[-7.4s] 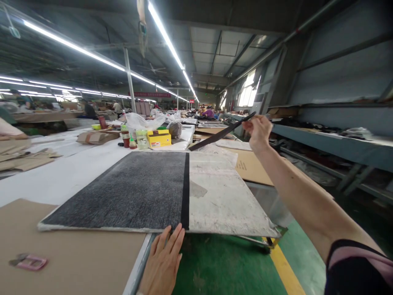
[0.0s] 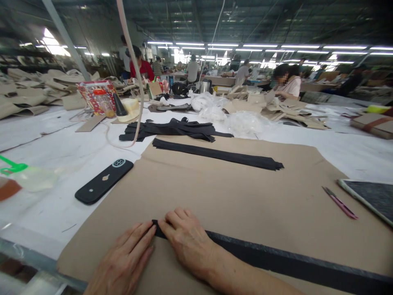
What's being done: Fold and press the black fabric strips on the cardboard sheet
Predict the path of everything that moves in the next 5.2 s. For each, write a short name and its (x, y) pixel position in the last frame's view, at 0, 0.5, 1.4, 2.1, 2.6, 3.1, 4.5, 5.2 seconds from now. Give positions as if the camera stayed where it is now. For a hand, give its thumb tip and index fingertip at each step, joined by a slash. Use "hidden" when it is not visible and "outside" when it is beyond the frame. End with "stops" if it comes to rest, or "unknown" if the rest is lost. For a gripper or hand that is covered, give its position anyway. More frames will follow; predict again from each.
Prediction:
black fabric strip: (249, 252) (249, 254) (268, 257) (267, 257) (273, 258) (278, 260) (274, 270) (255, 262)
left hand: (150, 251)/(157, 228) (146, 248)/(157, 227) (158, 240)/(171, 223) (162, 242)/(175, 224) (162, 248)/(176, 226) unknown
right hand: (167, 232)/(160, 227) (169, 229)/(157, 217) (186, 236)/(185, 235) (196, 241)/(196, 240) (222, 252)/(219, 250) (247, 259)/(244, 260) outside/(340, 294) outside/(340, 283)

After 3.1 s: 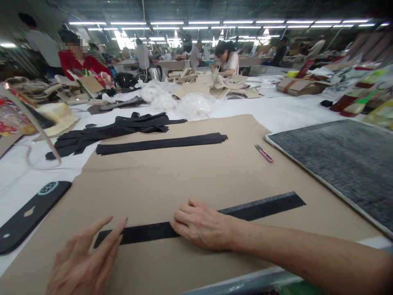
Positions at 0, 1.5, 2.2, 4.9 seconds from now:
black fabric strip: (222, 216) (235, 222) (222, 221) (249, 223)
right hand: (181, 229)/(182, 230) (254, 221)/(250, 221) (251, 222)/(249, 214) (269, 222)/(264, 222)

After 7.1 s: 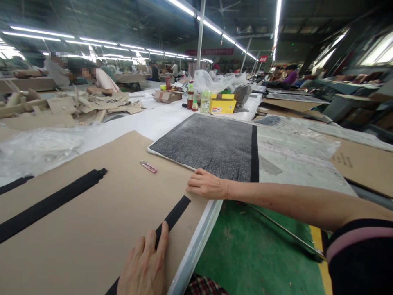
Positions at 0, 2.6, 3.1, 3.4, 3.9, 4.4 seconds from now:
black fabric strip: (161, 232) outside outside outside stops
right hand: (190, 192)/(186, 194) (56, 187)/(65, 183) (74, 187)/(69, 190) (191, 180)/(192, 180) (266, 189)/(260, 187) (267, 190)/(266, 193)

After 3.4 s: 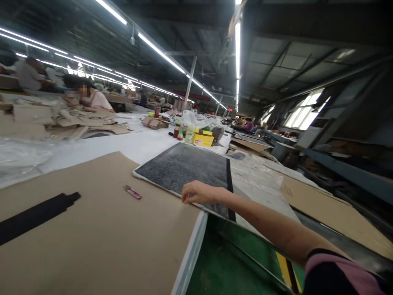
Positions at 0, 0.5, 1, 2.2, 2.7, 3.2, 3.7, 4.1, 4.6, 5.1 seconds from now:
black fabric strip: (230, 180) (230, 180) (229, 183) (261, 169) (201, 233) outside outside outside outside outside
right hand: (183, 205)/(183, 205) (242, 214)/(237, 212) (242, 215)/(242, 218) (257, 166)/(254, 166) outside unknown

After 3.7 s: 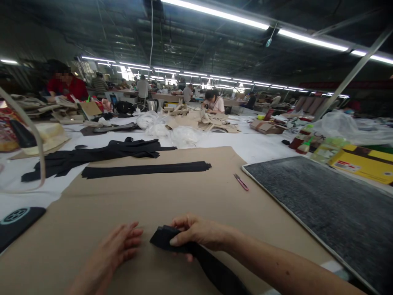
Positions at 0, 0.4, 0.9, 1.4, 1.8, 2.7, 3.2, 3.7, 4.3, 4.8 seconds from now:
black fabric strip: (210, 265) (209, 260) (167, 253) (178, 244) (194, 240) (182, 244) (180, 245) (179, 245) (191, 240) (194, 239)
left hand: (136, 221)/(136, 221) (146, 234)/(151, 220) unknown
right hand: (171, 249)/(164, 241) (178, 250)/(161, 236) (251, 256)/(237, 245) (218, 216)/(210, 213) (91, 262)/(90, 249) (77, 262)/(65, 267) (76, 269)/(66, 273) (67, 274)/(54, 274) (91, 266)/(93, 266) (106, 260)/(109, 261)

